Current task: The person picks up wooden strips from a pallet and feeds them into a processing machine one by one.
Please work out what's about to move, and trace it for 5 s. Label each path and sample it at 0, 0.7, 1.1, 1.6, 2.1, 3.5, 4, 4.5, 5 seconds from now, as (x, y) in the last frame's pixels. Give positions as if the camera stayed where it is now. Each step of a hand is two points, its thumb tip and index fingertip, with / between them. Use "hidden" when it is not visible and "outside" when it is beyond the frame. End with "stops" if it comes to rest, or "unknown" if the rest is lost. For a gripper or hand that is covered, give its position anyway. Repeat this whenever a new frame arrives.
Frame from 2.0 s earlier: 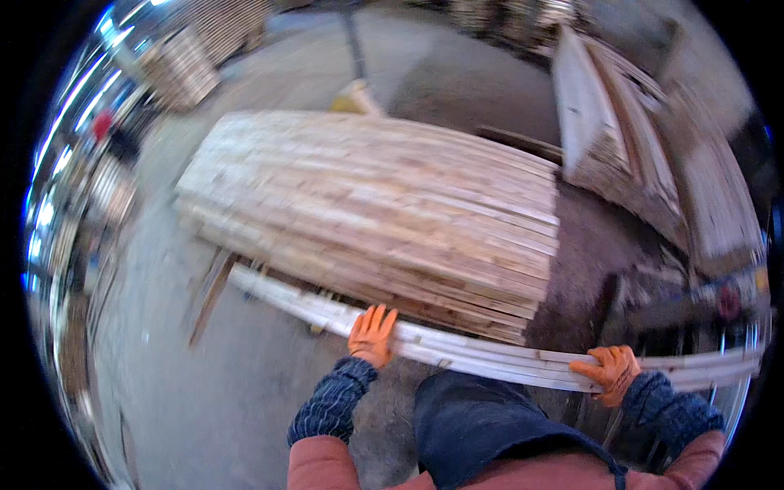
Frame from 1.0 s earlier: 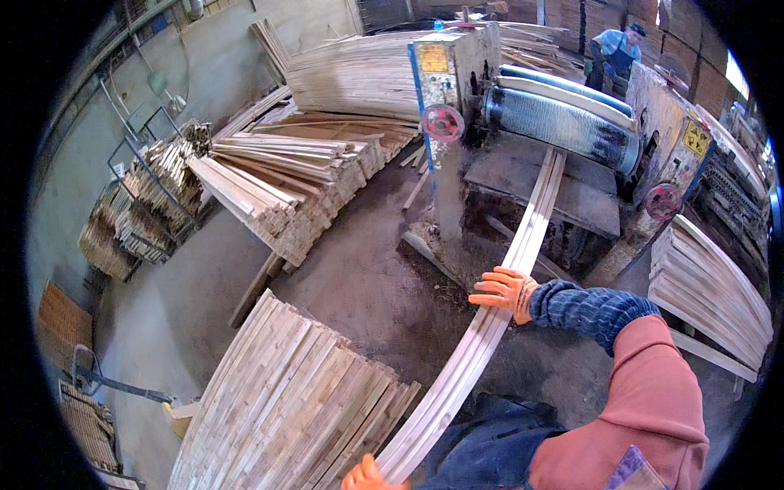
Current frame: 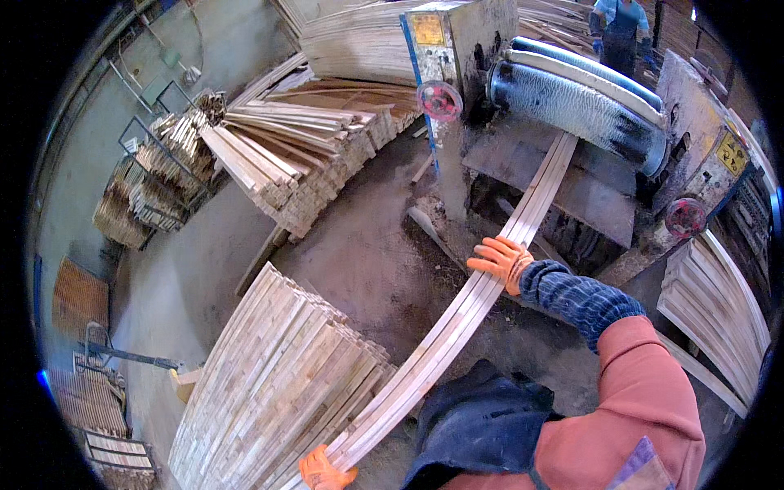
bundle of pale wooden strips: (456, 328) (407, 411) (415, 394) (429, 371) (460, 311) hidden hidden hidden hidden
bundle of pale wooden strips: hidden hidden hidden hidden hidden (325, 451) (313, 474) (300, 478) (375, 450)
left hand: (354, 473)/(322, 448) (394, 459)/(355, 434) (393, 453)/(361, 427) (384, 450)/(351, 427) (350, 420)/(329, 406) (312, 447)/(325, 438) (339, 454)/(347, 450) (330, 458)/(320, 445) outside/(330, 476)
right hand: (504, 287)/(466, 267) (467, 369)/(422, 371) (481, 329)/(436, 329) (473, 332)/(435, 324) (386, 375)/(368, 362) (413, 362)/(411, 356) (350, 430)/(359, 429) (361, 440)/(363, 424) (436, 417)/(406, 398)

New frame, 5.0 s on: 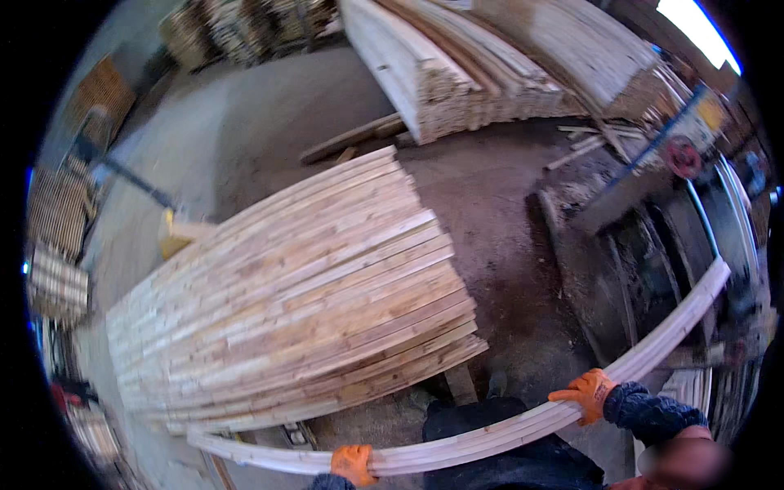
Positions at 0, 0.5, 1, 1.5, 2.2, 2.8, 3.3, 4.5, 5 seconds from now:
bundle of pale wooden strips: (478, 443) (618, 376) (638, 357) (631, 345) (598, 403) (589, 408) (656, 379) hidden hidden
bundle of pale wooden strips: hidden hidden hidden hidden hidden hidden hidden (359, 381) (337, 388)
left hand: (376, 476)/(369, 451) (465, 467)/(459, 437) (542, 446)/(562, 413) (441, 465)/(425, 438) outside/(459, 479) (538, 463)/(537, 428) (575, 444)/(572, 409) (336, 393)/(345, 393) (320, 378)/(337, 377)
right hand: (579, 426)/(552, 397) (639, 368)/(647, 331) (601, 396)/(595, 369) (646, 346)/(653, 317) (630, 381)/(616, 366) (629, 378)/(616, 361) (632, 367)/(621, 344) (479, 330)/(482, 317) (491, 327)/(489, 322)

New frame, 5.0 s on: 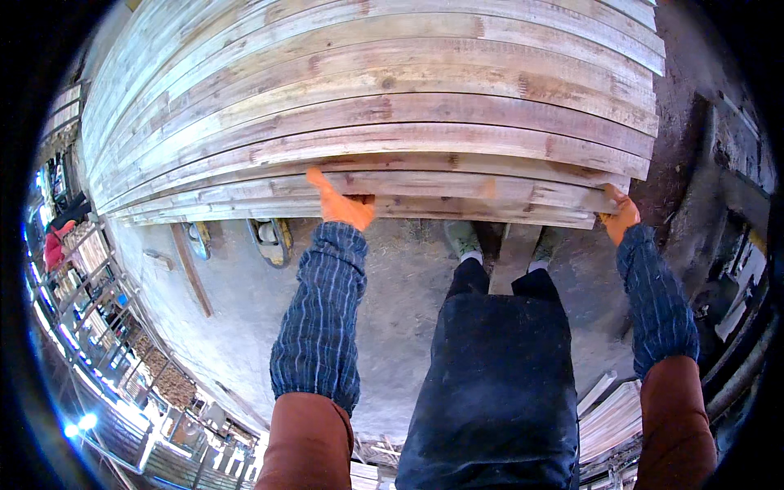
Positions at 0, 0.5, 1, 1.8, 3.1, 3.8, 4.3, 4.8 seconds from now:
bundle of pale wooden strips: (337, 187) (333, 196) (264, 287) (471, 434) outside outside (592, 462) (630, 479)
left hand: (308, 168)/(343, 164) (305, 174)/(338, 161) (493, 350)/(497, 337) (326, 374)/(329, 334) outside outside (627, 480)/(681, 471) outside
right hand: (604, 198)/(602, 187) (623, 179)/(609, 175) (410, 360)/(398, 289) (620, 468)/(646, 409) (662, 454)/(683, 457) (704, 421)/(722, 420) (694, 428)/(719, 417) (697, 427)/(722, 416)

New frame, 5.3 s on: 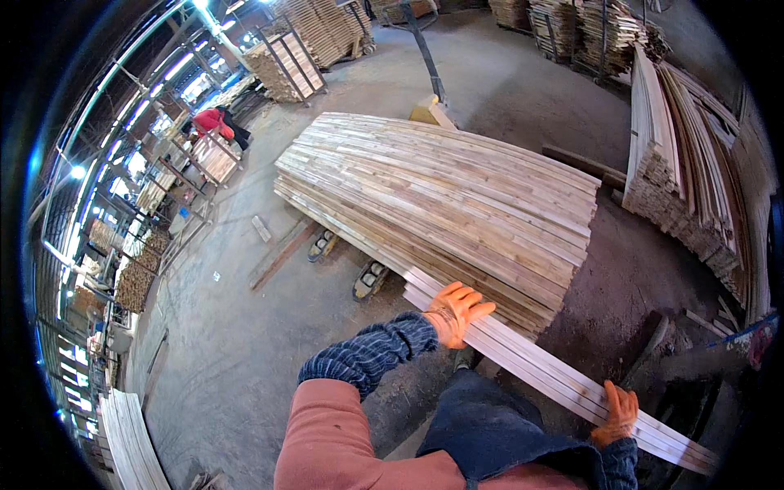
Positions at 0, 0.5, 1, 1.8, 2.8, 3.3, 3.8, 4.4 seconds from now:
bundle of pale wooden strips: (557, 379) (604, 426) (652, 418) hidden hidden hidden hidden hidden
bundle of pale wooden strips: hidden hidden hidden (453, 262) (416, 254) (406, 252) (466, 322) (611, 387)
left hand: (466, 344)/(494, 307) (525, 402)/(549, 365) (479, 340)/(474, 323) (431, 243)/(431, 257) (429, 254)/(442, 263) (458, 296)/(464, 295) (402, 284)/(416, 272) (479, 317)/(502, 294)
right hand: (598, 424)/(610, 384) (552, 417)/(558, 379) (567, 370)/(577, 346) (575, 315)/(573, 318) (528, 309)/(530, 315) (467, 303)/(472, 297) (532, 397)/(541, 362) (612, 417)/(642, 381)

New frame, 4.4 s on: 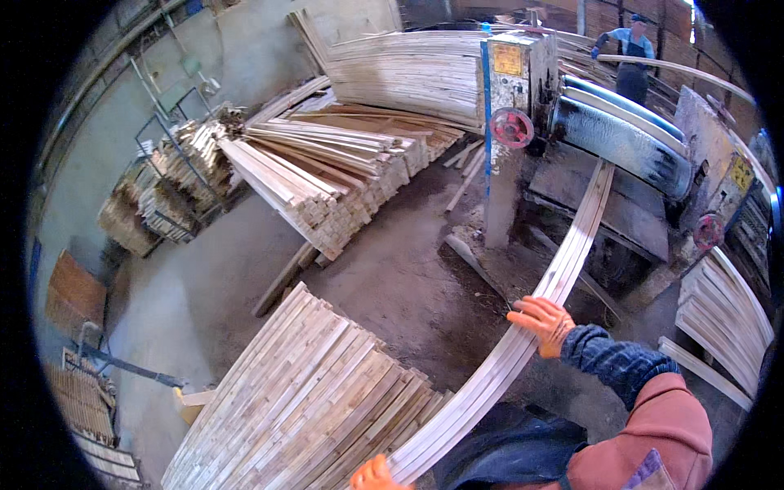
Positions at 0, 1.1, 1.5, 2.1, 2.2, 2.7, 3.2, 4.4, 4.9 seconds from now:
bundle of pale wooden strips: (508, 355) (407, 459) (432, 456) (473, 426) (489, 410) (534, 343) (575, 271) hidden hidden
left hand: (403, 481)/(383, 458) (429, 461)/(399, 439) outside/(375, 476) (452, 476)/(414, 451) (463, 473)/(425, 444) (495, 423)/(464, 400) (441, 483)/(434, 476) (339, 457)/(353, 452) (336, 467)/(349, 458)
right hand: (541, 345)/(512, 317) (503, 374)/(473, 360) (500, 379)/(475, 378) (511, 403)/(474, 394) (509, 414)/(465, 407) (496, 404)/(462, 392) (554, 325)/(532, 315) (433, 367)/(434, 364) (439, 364)/(446, 362)

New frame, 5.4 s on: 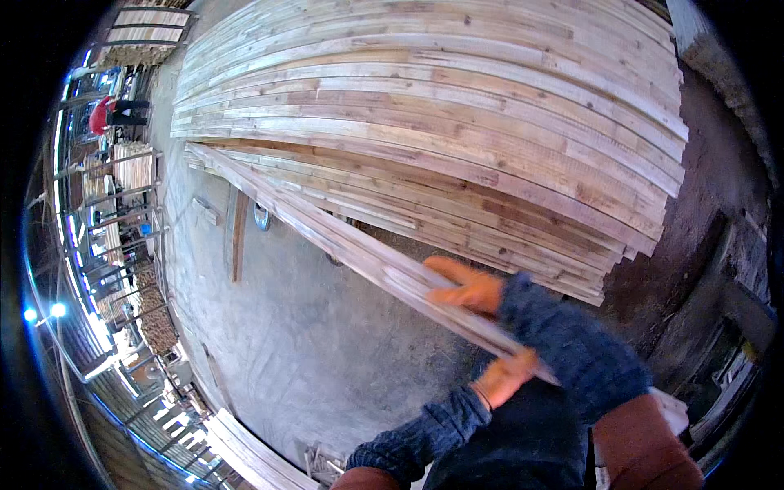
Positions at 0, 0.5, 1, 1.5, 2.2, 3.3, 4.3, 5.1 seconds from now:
bundle of pale wooden strips: (374, 261) (434, 312) (529, 432) (662, 479) (612, 475) (573, 456) (665, 481) hidden
left hand: (529, 369)/(531, 364) (408, 331)/(424, 291) (411, 359)/(423, 344) (560, 477)/(612, 459) (502, 482)/outside (466, 480)/(498, 475) outside/(628, 488) (468, 295)/(466, 283)
right hand: (433, 302)/(430, 259) (593, 461)/(613, 401) (601, 488)/(624, 450) (655, 485)/(685, 481) (657, 474)/(682, 460) (656, 489)/(673, 488) (680, 475)/(699, 453) (640, 249)/(651, 245)

